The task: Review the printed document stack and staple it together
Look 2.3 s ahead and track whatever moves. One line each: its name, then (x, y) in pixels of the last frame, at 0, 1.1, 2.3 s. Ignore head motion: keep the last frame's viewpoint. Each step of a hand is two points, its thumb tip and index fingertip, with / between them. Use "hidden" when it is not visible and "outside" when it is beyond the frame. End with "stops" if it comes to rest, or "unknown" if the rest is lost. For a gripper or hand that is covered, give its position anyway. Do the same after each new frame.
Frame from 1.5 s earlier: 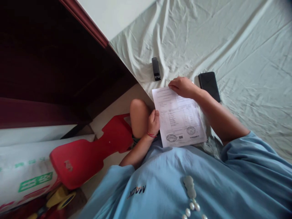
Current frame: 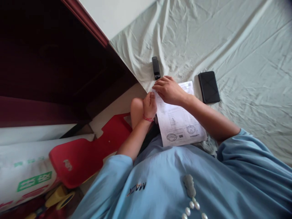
printed white document stack: (179, 116) (178, 115) (174, 113)
left hand: (153, 92)/(154, 100) (154, 88)/(155, 97) (147, 90)/(149, 96)
right hand: (157, 89)/(152, 92) (158, 86)/(154, 88) (176, 83)/(170, 75)

